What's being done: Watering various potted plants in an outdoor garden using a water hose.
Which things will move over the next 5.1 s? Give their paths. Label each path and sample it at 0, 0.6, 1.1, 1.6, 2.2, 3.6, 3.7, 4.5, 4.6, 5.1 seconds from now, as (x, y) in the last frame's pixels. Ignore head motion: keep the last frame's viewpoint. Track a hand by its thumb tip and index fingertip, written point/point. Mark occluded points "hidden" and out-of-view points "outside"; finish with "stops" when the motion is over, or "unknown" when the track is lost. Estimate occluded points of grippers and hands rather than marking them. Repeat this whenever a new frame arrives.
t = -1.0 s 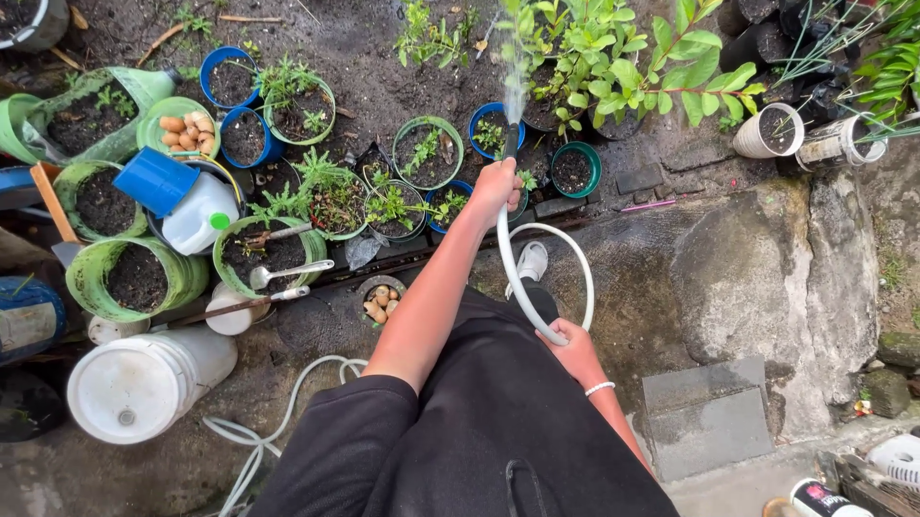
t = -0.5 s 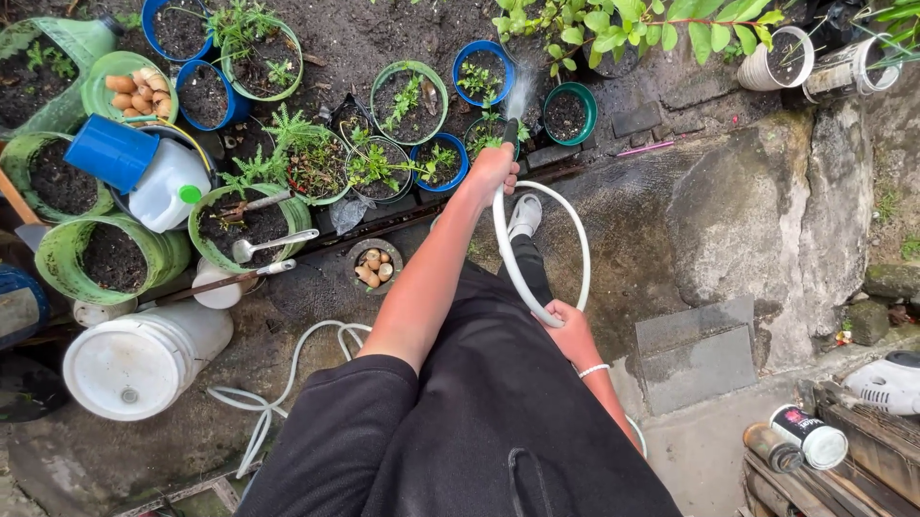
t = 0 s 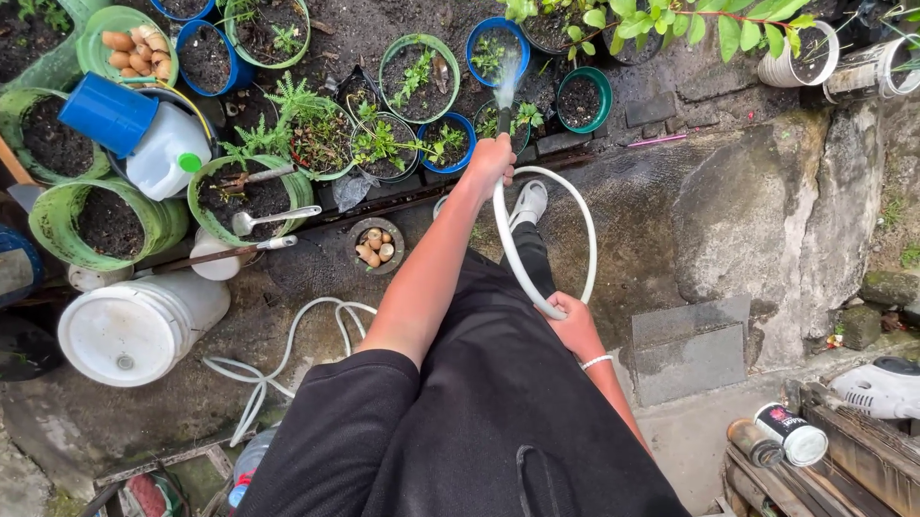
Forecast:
white garden hose with black nozzle: (506, 240) (498, 244) (488, 245) (491, 241) (498, 240) (495, 256) (495, 257) (611, 294) (631, 304) (684, 321)
left hand: (502, 138)/(512, 151) (451, 149)/(463, 155) (431, 158)/(443, 165) (436, 146)/(449, 151) (447, 140)/(463, 145) (456, 166)/(460, 176) (459, 168)/(464, 178) (584, 203)/(583, 211) (607, 207)/(606, 215) (688, 223)/(681, 228)
right hand: (535, 311)/(548, 317) (539, 303)/(551, 311) (541, 300)/(550, 305) (538, 300)/(550, 305) (539, 303)/(550, 307) (540, 314)/(551, 311) (540, 317)/(552, 314) (641, 358)/(654, 362) (658, 361)/(671, 371) (691, 377)/(695, 382)

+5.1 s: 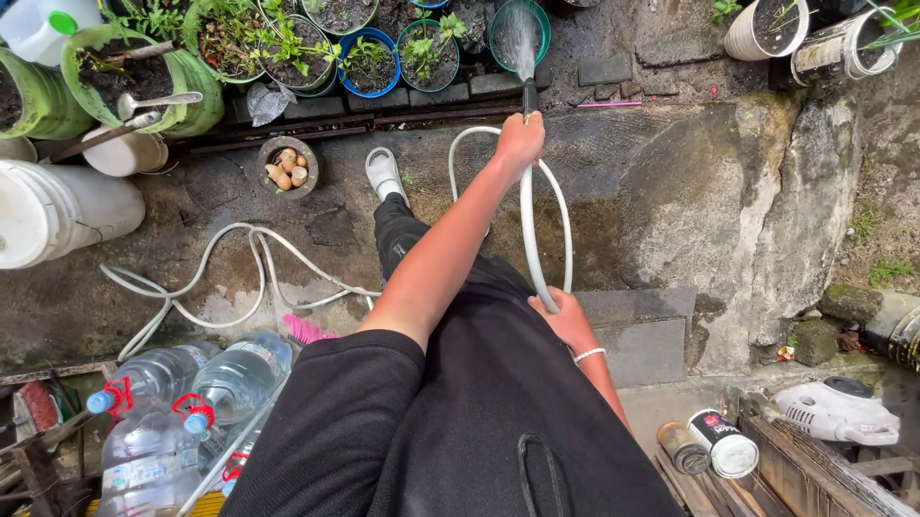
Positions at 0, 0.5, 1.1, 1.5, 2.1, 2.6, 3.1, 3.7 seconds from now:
white garden hose with black nozzle: (529, 234) (534, 243) (528, 245) (527, 245) (536, 253) (528, 248) (468, 238) (425, 233)
left hand: (535, 114)/(537, 128) (545, 133)/(542, 145) (525, 125)/(530, 134) (535, 129)/(536, 134) (565, 137)/(567, 156) (536, 133)/(545, 145) (400, 140)/(410, 139) (323, 158)/(329, 160)
right hand: (532, 301)/(539, 310) (542, 310)/(547, 318) (543, 309)/(552, 320) (541, 311)/(552, 322) (541, 317)/(549, 327) (540, 314)/(548, 323) (519, 288)/(534, 295) (488, 271)/(502, 272)

